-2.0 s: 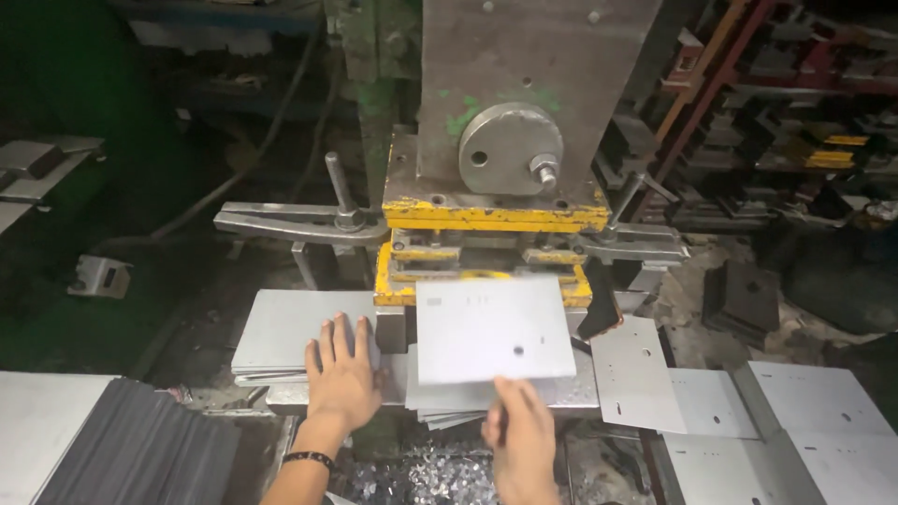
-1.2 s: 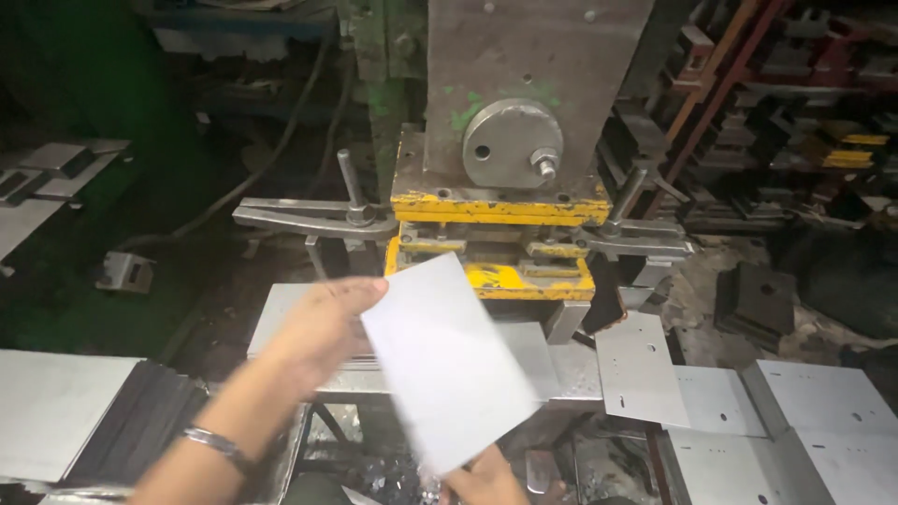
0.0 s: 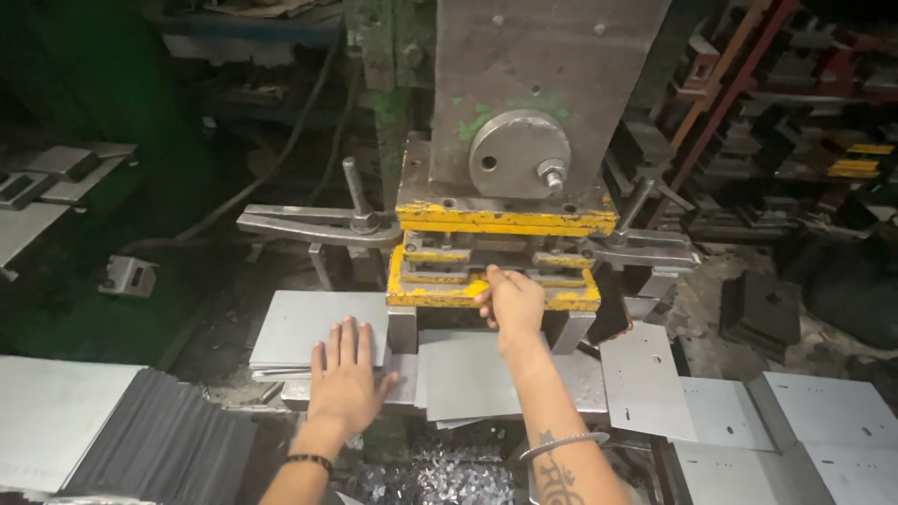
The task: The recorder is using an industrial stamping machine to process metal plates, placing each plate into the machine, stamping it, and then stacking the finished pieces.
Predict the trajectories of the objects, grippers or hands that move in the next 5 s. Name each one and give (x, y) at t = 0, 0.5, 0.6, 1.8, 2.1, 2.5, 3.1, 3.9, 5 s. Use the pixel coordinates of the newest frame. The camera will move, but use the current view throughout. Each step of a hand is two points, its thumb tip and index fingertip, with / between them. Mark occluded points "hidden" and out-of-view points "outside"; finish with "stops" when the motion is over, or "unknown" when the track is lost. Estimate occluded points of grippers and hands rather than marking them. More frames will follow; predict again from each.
grey metal plate: (484, 271) (485, 270) (486, 270) (490, 285) (495, 370) (471, 382) stops
grey metal plate: (314, 328) (314, 328) (314, 328) (314, 328) (315, 335) (313, 366) (495, 304) (482, 269) (486, 264)
left hand: (394, 373)/(360, 319) (392, 380)/(359, 322) (392, 381)/(359, 323) (389, 381)/(358, 323) (369, 383)/(357, 337) (349, 362)/(343, 353) (419, 300)/(424, 297) (392, 353)/(361, 315) (396, 378)/(364, 321)
right hand: (492, 268)/(484, 278) (490, 269)/(482, 279) (490, 269)/(482, 279) (493, 296)/(493, 302) (496, 409)/(494, 419) (473, 437)/(474, 461) (485, 323)/(473, 328) (489, 268)/(482, 280) (491, 266)/(482, 279)

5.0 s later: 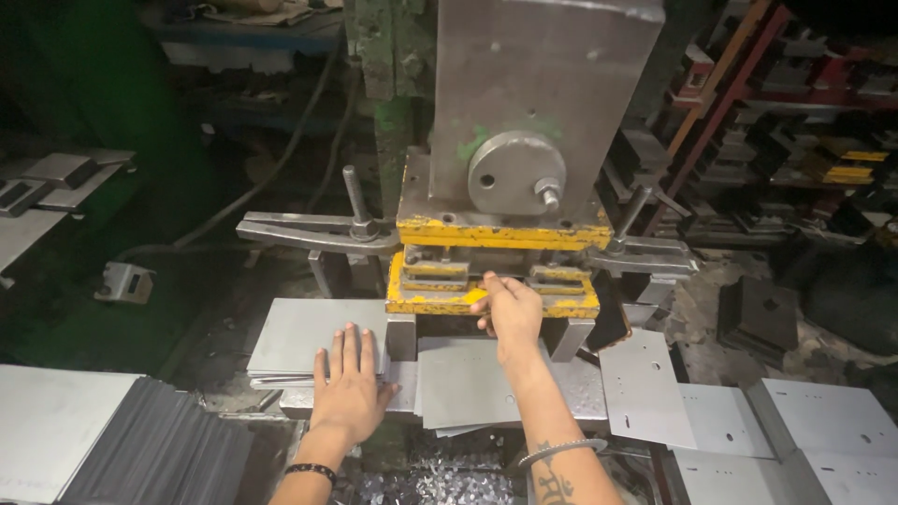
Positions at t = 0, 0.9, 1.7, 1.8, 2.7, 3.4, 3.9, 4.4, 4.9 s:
grey metal plate: (484, 276) (491, 327) (470, 395) stops
grey metal plate: (312, 335) (312, 335) (453, 400) (497, 365) (481, 280) stops
left hand: (394, 387)/(362, 329) (390, 384)/(362, 330) (374, 316)/(389, 320) (403, 324)/(417, 321) (358, 323)/(361, 319) (398, 382)/(359, 330) stops
right hand: (489, 274)/(481, 287) (498, 369)/(496, 380) (464, 470)/(461, 480) unknown

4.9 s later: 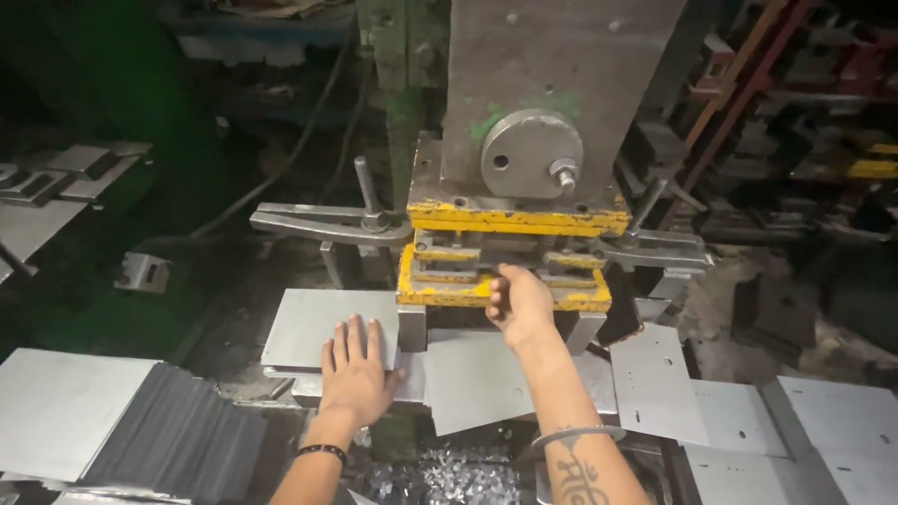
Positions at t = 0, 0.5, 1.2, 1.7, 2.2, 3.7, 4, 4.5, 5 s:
grey metal plate: (491, 269) (506, 371) (483, 393) (483, 393) (483, 393) hidden hidden hidden hidden
grey metal plate: (323, 327) (323, 334) (525, 347) (500, 272) (496, 269) (517, 360) (492, 388) stops
grey metal plate: hidden hidden (326, 326) (326, 326) (326, 326) (329, 327) (305, 347) (517, 334) (498, 275)
left hand: (399, 373)/(368, 320) (381, 385)/(365, 336) (433, 324)/(441, 325) (402, 316)/(412, 309) (395, 341)/(371, 314) (387, 378)/(376, 335) (350, 372)/(356, 353) (435, 318)/(444, 318) (392, 316)/(403, 311)
right hand: (505, 267)/(503, 270) (508, 414)/(504, 424) (480, 410)/(478, 374) (494, 274)/(487, 278) (504, 269)/(495, 276) (514, 407)/(511, 419) (493, 430)/(496, 465) (490, 389)/(485, 360) (498, 271)/(493, 271)

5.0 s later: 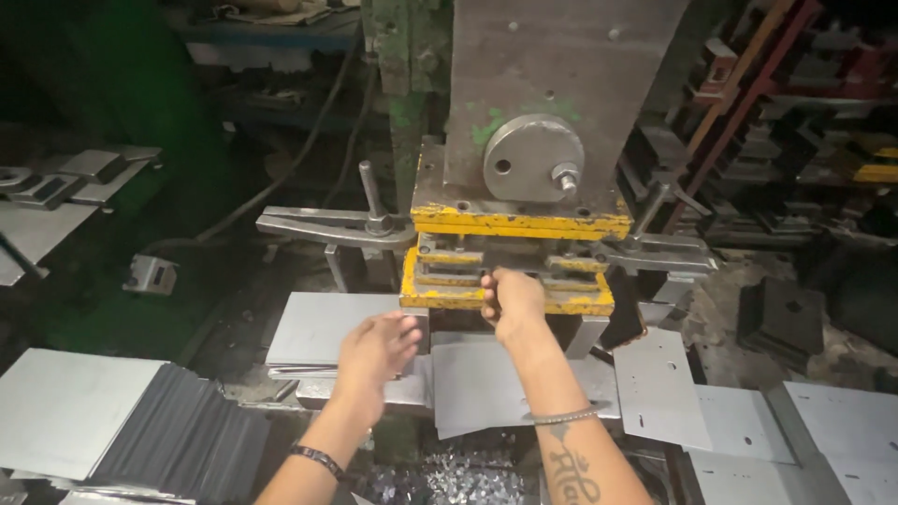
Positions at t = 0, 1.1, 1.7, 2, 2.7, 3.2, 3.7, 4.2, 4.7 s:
grey metal plate: (494, 275) (494, 269) (501, 282) (498, 363) (467, 382) stops
grey metal plate: (323, 328) (323, 328) (323, 328) (323, 323) (492, 364) (496, 278) stops
left hand: (391, 317)/(402, 311) (401, 368)/(373, 319) (401, 368)/(372, 319) (391, 368)/(372, 327) (414, 300)/(428, 308) (434, 308)/(447, 302) (378, 317)/(369, 308) (399, 365)/(365, 319) (400, 366)/(367, 320)
right hand: (495, 271)/(491, 271) (506, 271)/(497, 279) (511, 299)/(509, 308) (509, 413)/(501, 421) (454, 431)/(445, 408) (502, 286)/(492, 291) (503, 269)/(495, 278) (502, 269)/(492, 278) (505, 270)/(500, 273)

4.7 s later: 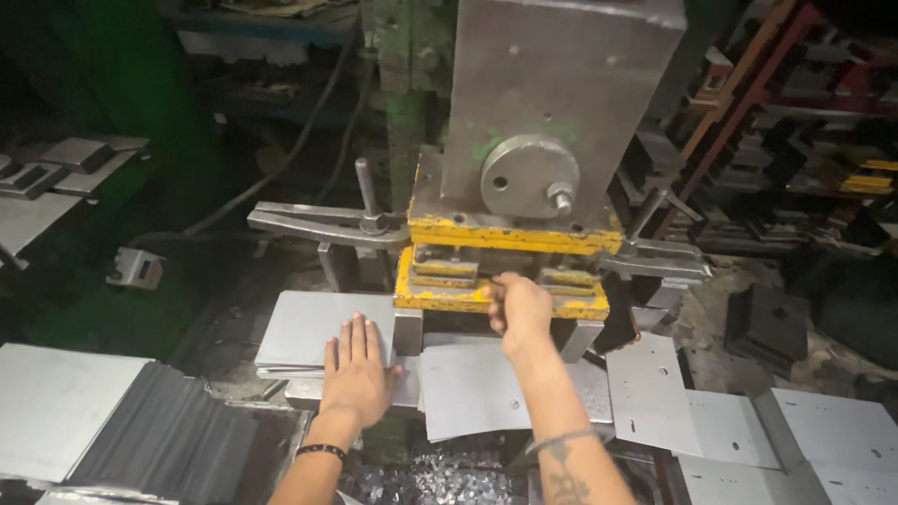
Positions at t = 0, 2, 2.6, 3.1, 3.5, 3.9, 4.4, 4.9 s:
grey metal plate: (492, 278) hidden (477, 388) (477, 388) (477, 388) (477, 388) hidden hidden
grey metal plate: (317, 328) (484, 380) (501, 282) (491, 276) (492, 274) (493, 270) (503, 379) (477, 386)
grey metal plate: hidden (297, 347) (297, 347) (297, 347) (297, 347) (297, 347) (297, 347) (346, 337)
left hand: (398, 368)/(365, 320) (400, 299)/(409, 305) (409, 313)/(421, 307) (392, 346)/(360, 313) (400, 372)/(364, 320) (402, 375)/(364, 321) (400, 371)/(366, 322) (368, 301)/(351, 304)

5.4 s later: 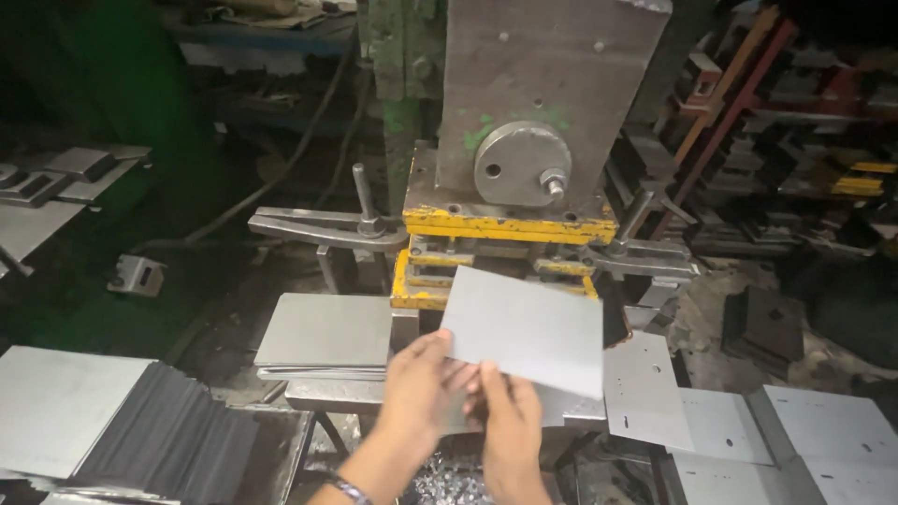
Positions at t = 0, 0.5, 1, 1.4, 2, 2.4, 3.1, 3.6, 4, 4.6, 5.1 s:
grey metal plate: (523, 331) (489, 307) (482, 281) (482, 276) (480, 269) (478, 273) (489, 379) stops
grey metal plate: (326, 331) (326, 331) (326, 331) (326, 331) (326, 331) (326, 331) (310, 335) (310, 321) (324, 324) (488, 314) (488, 279)
left hand: (445, 337)/(461, 341) (417, 313)/(433, 317) (367, 319)/(378, 318) (401, 378)/(368, 329) (398, 377)/(368, 328) (398, 378)/(365, 331) (358, 378)/(351, 341) (338, 343)/(346, 334) (306, 333)/(306, 330) (425, 329)/(427, 322) (376, 317)/(382, 315)
right hand: (487, 375)/(478, 367) (494, 336)/(480, 339) (489, 279)/(485, 280) (496, 276)/(490, 286) (496, 277)/(489, 285) (499, 288)/(496, 295) (499, 424)/(499, 459) (482, 468)/(483, 488) (491, 470)/(492, 493) (474, 363)/(466, 352) (487, 280)/(484, 284)

